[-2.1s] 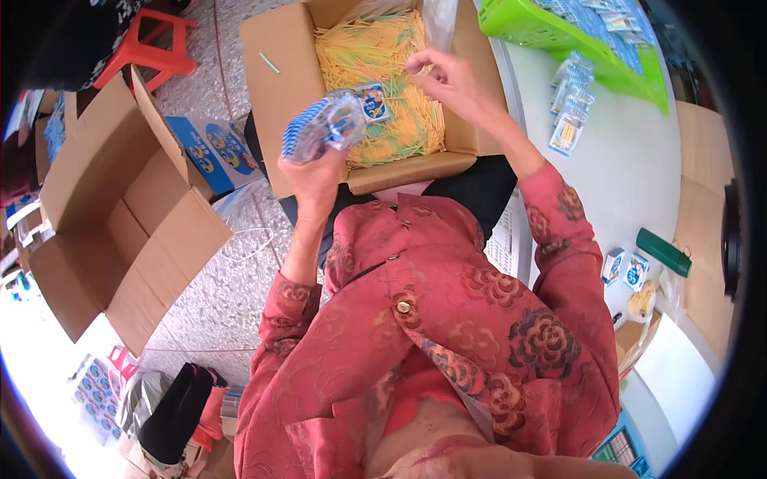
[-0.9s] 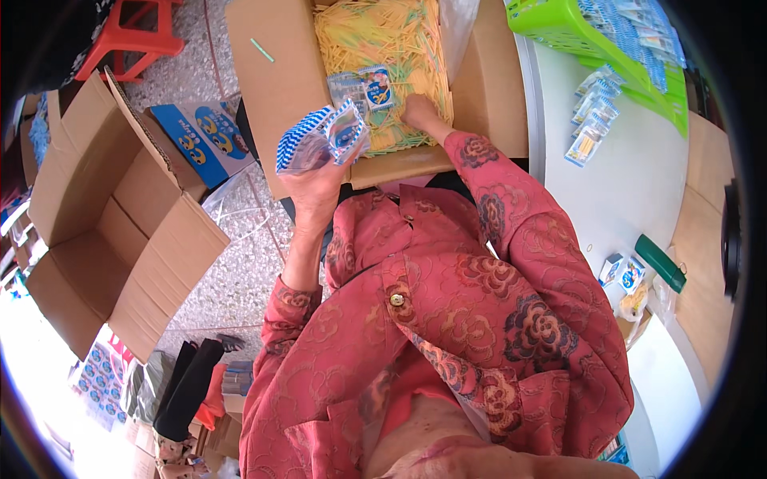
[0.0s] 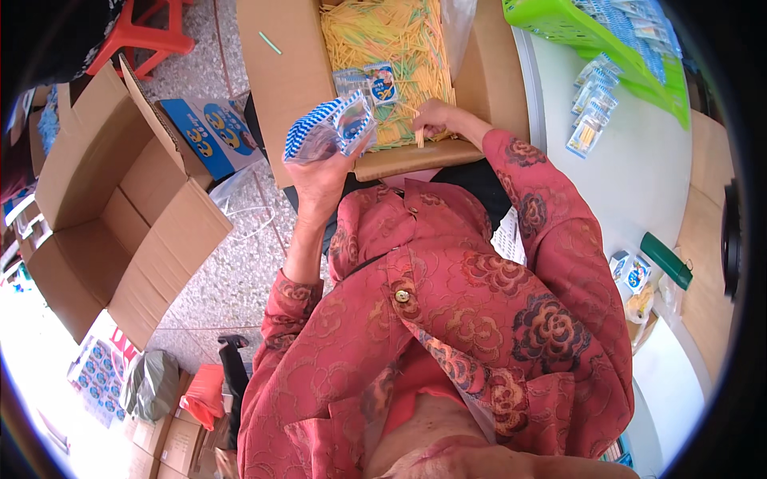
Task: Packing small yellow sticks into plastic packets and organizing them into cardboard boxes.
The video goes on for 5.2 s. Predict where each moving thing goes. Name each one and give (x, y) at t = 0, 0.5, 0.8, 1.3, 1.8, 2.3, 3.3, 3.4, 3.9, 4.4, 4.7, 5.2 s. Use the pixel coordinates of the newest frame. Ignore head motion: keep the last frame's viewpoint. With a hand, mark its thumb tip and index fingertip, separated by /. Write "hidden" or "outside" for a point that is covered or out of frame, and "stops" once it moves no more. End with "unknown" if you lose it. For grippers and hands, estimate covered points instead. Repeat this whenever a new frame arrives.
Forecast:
stack of blue-striped plastic packets: (312, 133) (349, 133) (366, 135) (364, 136) (364, 134) (367, 130) (364, 126) (368, 129) (392, 129) (409, 132) (380, 132) (362, 136)
clear blue-striped packet: (355, 123) (385, 125) (395, 136) (399, 134) (401, 131) (411, 132) (454, 104) (511, 100) (576, 127) (583, 143) stops
clear blue-striped packet: hidden hidden hidden hidden hidden hidden hidden hidden hidden hidden (422, 150) (406, 139)
bunch of yellow sticks: (421, 132) (455, 73) (443, 113) (445, 102) (443, 115) (427, 128) (452, 115) (502, 112) (573, 133) (583, 147) stops
left hand: (366, 136)/(346, 107) (386, 146)/(370, 118) (394, 146)/(383, 125) (392, 145)/(382, 136) (398, 148)/(386, 121) (403, 144)/(388, 119) (398, 143)/(385, 117) (391, 140)/(379, 116) (410, 138)/(398, 113) (431, 149)/(428, 126) (422, 158)/(414, 125) (398, 151)/(391, 119)
right hand: (410, 129)/(415, 127) (463, 64)/(451, 58) (445, 111)/(432, 103) (441, 103)/(434, 90) (436, 123)/(434, 110) (437, 124)/(430, 110) (508, 102)/(512, 90) (558, 103)/(562, 90) (599, 131)/(603, 125) (446, 145)/(459, 116) (424, 131)/(432, 117) (421, 129)/(428, 117)

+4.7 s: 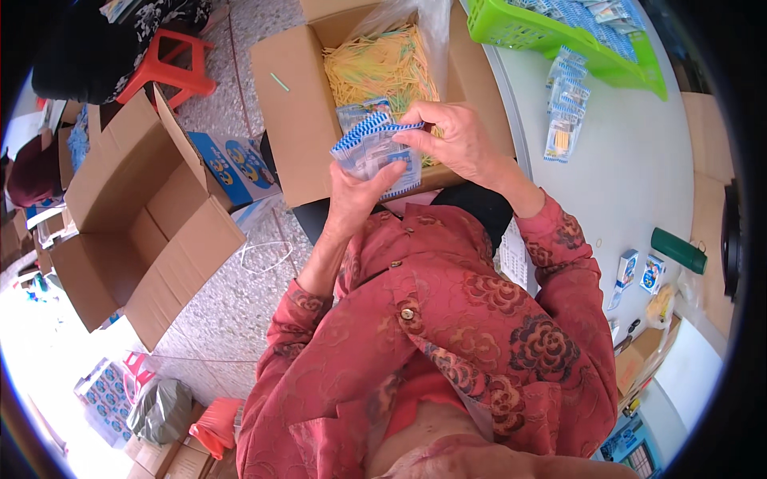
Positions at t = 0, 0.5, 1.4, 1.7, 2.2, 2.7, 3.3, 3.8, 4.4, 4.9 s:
stack of blue-striped plastic packets: (363, 146) (349, 151) (340, 159) (336, 158) (348, 165) (339, 158) (305, 153) (304, 160) (309, 153) (313, 151)
clear blue-striped packet: (399, 157) (386, 150) (386, 153) (381, 155) (389, 159) (381, 159) (344, 134) (341, 143) (347, 138) (350, 136)
left hand: (400, 164)/(392, 138) (380, 161)/(373, 135) (379, 165)/(363, 151) (381, 166)/(365, 148) (390, 175)/(375, 152) (380, 163)/(366, 148) (348, 147)/(327, 138) (343, 154)/(326, 146) (349, 148)/(333, 143) (350, 145)/(338, 142)
right hand: (398, 139)/(404, 128) (396, 138)/(402, 129) (402, 159)/(394, 129) (400, 146)/(402, 103) (395, 157)/(390, 138) (398, 166)/(390, 148) (405, 107)/(403, 102) (424, 114)/(423, 115) (410, 115)/(410, 113) (414, 116)/(417, 107)

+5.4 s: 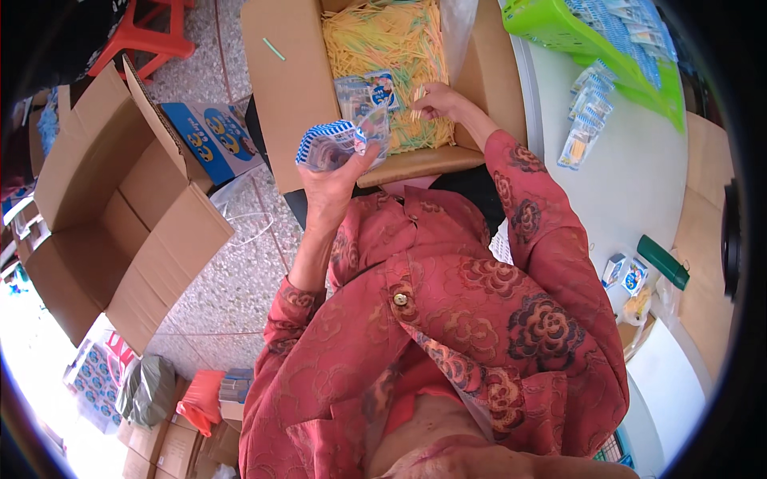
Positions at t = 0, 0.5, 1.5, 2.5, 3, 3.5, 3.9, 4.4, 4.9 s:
stack of blue-striped plastic packets: (326, 146) (335, 157) (369, 152) (362, 136) (359, 137) (370, 144) (371, 147) (356, 142) (336, 136)
clear blue-striped packet: (373, 132) (382, 144) (410, 157) (414, 130) (415, 126) (421, 139) (423, 146) (415, 130) (395, 124)
bunch of yellow and green sticks: (418, 104) (426, 100) (451, 160) (433, 133) (417, 118) (437, 142) (434, 149) (424, 133) (393, 120)
left hand: (370, 146)/(356, 138) (380, 161)/(362, 145) (412, 167)/(399, 142) (406, 152)/(392, 126) (406, 151)/(391, 124) (402, 157)/(395, 136) (404, 160)/(397, 138) (404, 156)/(393, 131) (386, 145)/(368, 120)
right hand: (411, 107)/(411, 100) (413, 107)/(417, 106) (436, 161)/(441, 148) (448, 119)/(416, 95) (460, 156)/(424, 98) (442, 136)/(399, 72) (411, 139)/(392, 70) (443, 111)/(400, 90) (424, 117)/(416, 103)

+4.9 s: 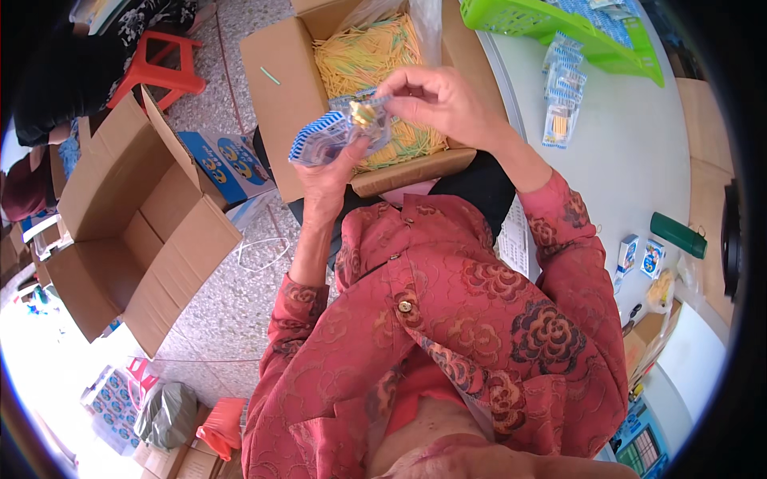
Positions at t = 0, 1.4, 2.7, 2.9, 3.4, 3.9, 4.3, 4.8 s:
stack of blue-striped plastic packets: (320, 139) (331, 144) (331, 142) (337, 140) (374, 142) (372, 137) (386, 139) (361, 145)
clear blue-striped packet: (368, 121) (375, 122) (426, 84) (512, 93) (559, 121) (560, 129) stops
clear blue-striped packet: hidden hidden hidden hidden hidden hidden (411, 146) (401, 159)
bunch of yellow and green sticks: (363, 116) (373, 120) (431, 96) (507, 102) (559, 125) (561, 133) stops
left hand: (364, 141)/(346, 122) (366, 147)/(356, 132) (325, 130)/(344, 125) (335, 129)/(352, 123) (388, 138)/(389, 124) (399, 148)/(388, 127) (419, 154)/(408, 131) (400, 165)/(391, 138)
right hand: (389, 108)/(382, 99) (399, 85)/(395, 81) (450, 83)/(446, 80) (528, 85)/(523, 78) (569, 113)/(567, 112) (573, 116)/(580, 109) (430, 148)/(434, 126) (409, 146)/(418, 132)

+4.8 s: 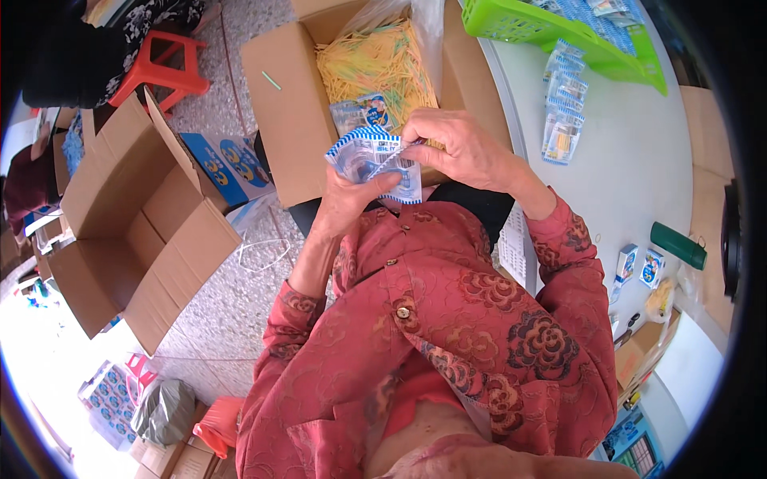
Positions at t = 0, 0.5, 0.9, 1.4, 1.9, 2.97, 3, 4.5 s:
stack of blue-striped plastic packets: (358, 154) (360, 157) (346, 157) (329, 140) (299, 150) (309, 155) (308, 155) (331, 161)
clear blue-striped packet: (397, 169) (399, 167) (385, 158) (364, 138) (338, 139) (347, 148) (346, 149) (373, 158)
left hand: (396, 174)/(388, 148) (400, 173)/(390, 152) (390, 171)/(374, 149) (375, 151)/(357, 127) (344, 153)/(323, 135) (348, 157)/(332, 144) (348, 158)/(331, 146) (373, 172)/(354, 149)
right hand: (405, 157)/(414, 143) (409, 155)/(414, 143) (413, 164)/(405, 137) (388, 139)/(391, 132) (407, 107)/(409, 107) (404, 111)/(404, 111) (404, 112)/(404, 111) (408, 109)/(404, 104)

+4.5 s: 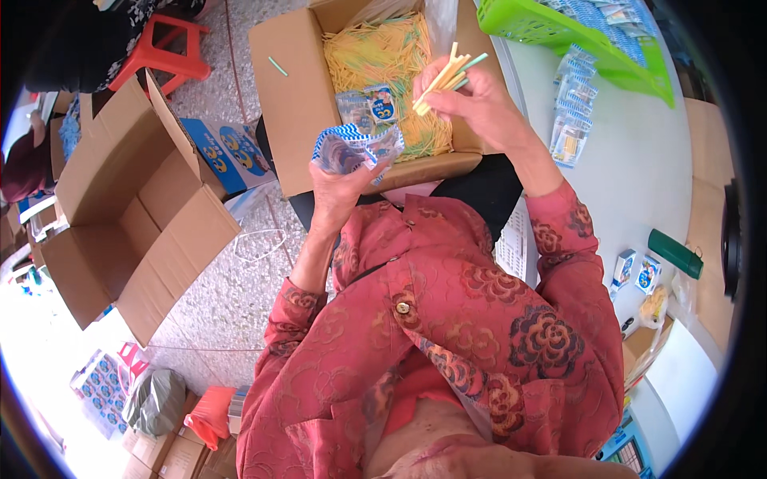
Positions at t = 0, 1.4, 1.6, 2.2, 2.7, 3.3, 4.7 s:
stack of blue-striped plastic packets: (340, 150) (358, 142) (361, 142) (358, 141) (351, 142) (340, 142) (347, 140)
clear blue-striped packet: (383, 148) (400, 148) (402, 148) (405, 146) (398, 142) (386, 134) (410, 136)
bunch of yellow and green sticks: (441, 83) (415, 130) (407, 132) (405, 133) (399, 131) (391, 125) (409, 125)
left hand: (383, 163)/(364, 139) (400, 154)/(386, 132) (399, 150)/(386, 131) (400, 151)/(386, 127) (397, 153)/(384, 130) (389, 155)/(374, 126) (385, 152)/(376, 127)
right hand: (425, 101)/(420, 95) (417, 109)/(398, 113) (401, 125)/(382, 122) (409, 123)/(371, 121) (416, 130)/(392, 124) (411, 135)/(387, 114) (407, 147)/(394, 116)

